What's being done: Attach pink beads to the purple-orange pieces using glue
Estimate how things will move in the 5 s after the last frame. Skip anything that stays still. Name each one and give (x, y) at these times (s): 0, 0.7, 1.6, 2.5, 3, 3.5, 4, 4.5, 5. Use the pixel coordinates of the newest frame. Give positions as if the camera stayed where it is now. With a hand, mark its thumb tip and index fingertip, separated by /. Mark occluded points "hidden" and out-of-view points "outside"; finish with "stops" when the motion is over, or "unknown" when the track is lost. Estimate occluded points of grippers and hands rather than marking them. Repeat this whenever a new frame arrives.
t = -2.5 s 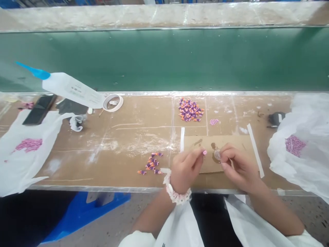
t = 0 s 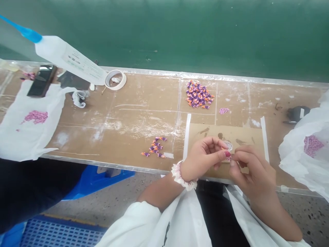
purple-orange piece: (228, 157) (224, 151) hidden hidden hidden hidden hidden hidden hidden
left hand: (235, 154)/(225, 152) (226, 149)/(226, 145) (199, 107)/(195, 97) (226, 141)/(228, 142) (239, 158)/(235, 161) (238, 163)/(235, 166) (235, 163)/(236, 167) stops
right hand: (235, 158)/(235, 167) (240, 146)/(241, 148) (233, 113)/(229, 113) (235, 134)/(237, 138) (237, 158)/(238, 159) (238, 162)/(240, 163) (238, 161)/(240, 165) (235, 162)/(239, 167) (236, 163)/(240, 168)

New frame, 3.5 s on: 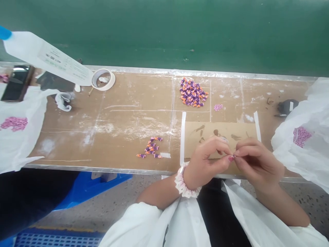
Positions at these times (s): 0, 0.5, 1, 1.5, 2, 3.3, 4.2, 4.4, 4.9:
small pink bead: (234, 156) (232, 157) (230, 158) hidden hidden hidden hidden hidden (215, 151)
left hand: (234, 158)/(231, 161) (230, 158)/(232, 162) (229, 158)/(231, 163) (231, 159)/(231, 163) (223, 152)/(222, 151) (158, 160)/(161, 159) (211, 144)/(206, 143) (213, 144)/(206, 146) (213, 146)/(205, 148)
right hand: (234, 157)/(236, 158) (233, 156)/(236, 160) (231, 157)/(235, 162) (232, 158)/(236, 162) (235, 150)/(236, 155) (229, 143)/(234, 146) (221, 149)/(221, 155) (222, 151)/(221, 157) (219, 151)/(218, 156)

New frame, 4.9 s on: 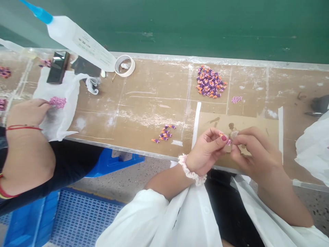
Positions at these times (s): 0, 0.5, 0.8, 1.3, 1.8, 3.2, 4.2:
purple-orange piece: (227, 141) (228, 141) (229, 141) (227, 142) (228, 142) (236, 148) (237, 160)
left hand: (231, 136)/(220, 138) (232, 137)/(220, 138) (233, 138)/(220, 139) (235, 144)/(220, 142) (239, 146)/(221, 144) (242, 149)/(235, 143) (242, 159)/(238, 161)
right hand: (236, 143)/(235, 148) (235, 144)/(235, 149) (236, 145)/(236, 151) (237, 147)/(239, 154) (238, 149)/(240, 157) (248, 147)/(250, 153) (242, 156)/(253, 152)

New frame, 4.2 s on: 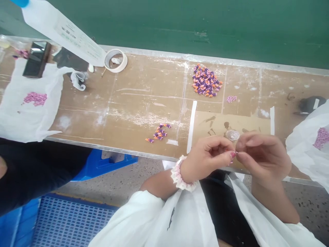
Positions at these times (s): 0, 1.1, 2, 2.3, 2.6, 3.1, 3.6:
purple-orange piece: (232, 158) hidden (234, 148) (232, 148) (229, 148) (233, 147) (233, 148)
left hand: (237, 157)/(234, 159) (231, 150)/(233, 157) (238, 150)/(236, 150) (233, 146)/(235, 142) (234, 140)/(227, 142) (236, 138)/(228, 142) (240, 144)/(228, 143)
right hand: (237, 154)/(248, 150) (238, 153)/(244, 150) (239, 145)/(247, 145) (242, 142)/(250, 144) (242, 143)/(250, 144) (239, 151)/(246, 152) (236, 154)/(238, 155)

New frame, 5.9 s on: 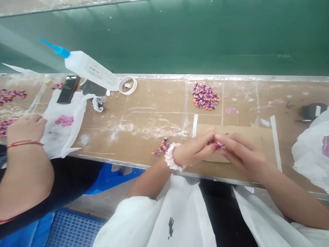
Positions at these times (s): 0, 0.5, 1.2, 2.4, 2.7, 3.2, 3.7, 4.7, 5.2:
purple-orange piece: (219, 145) (235, 136) (218, 125) (235, 142) (229, 148) (228, 145) (230, 148) (232, 151) hidden
left hand: (216, 142)/(214, 149) (240, 132)/(235, 137) (223, 121)/(216, 128) (239, 141)/(233, 146) (232, 143)/(223, 145) (230, 144)/(225, 145) (235, 146)/(226, 149) (229, 149)/(234, 152) unknown
right hand: (225, 150)/(218, 142) (236, 136)/(233, 132) (236, 111)/(235, 115) (242, 141)/(236, 145) (238, 145)/(230, 147) (237, 146)/(233, 153) (239, 147)/(237, 157) (237, 149)/(236, 148) (220, 143)/(218, 134)

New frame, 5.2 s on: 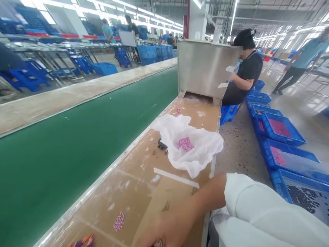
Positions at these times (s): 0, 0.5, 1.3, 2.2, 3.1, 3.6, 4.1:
right hand: outside outside (163, 239)/outside outside outside (142, 216)/(139, 218) (131, 211)/(135, 213)

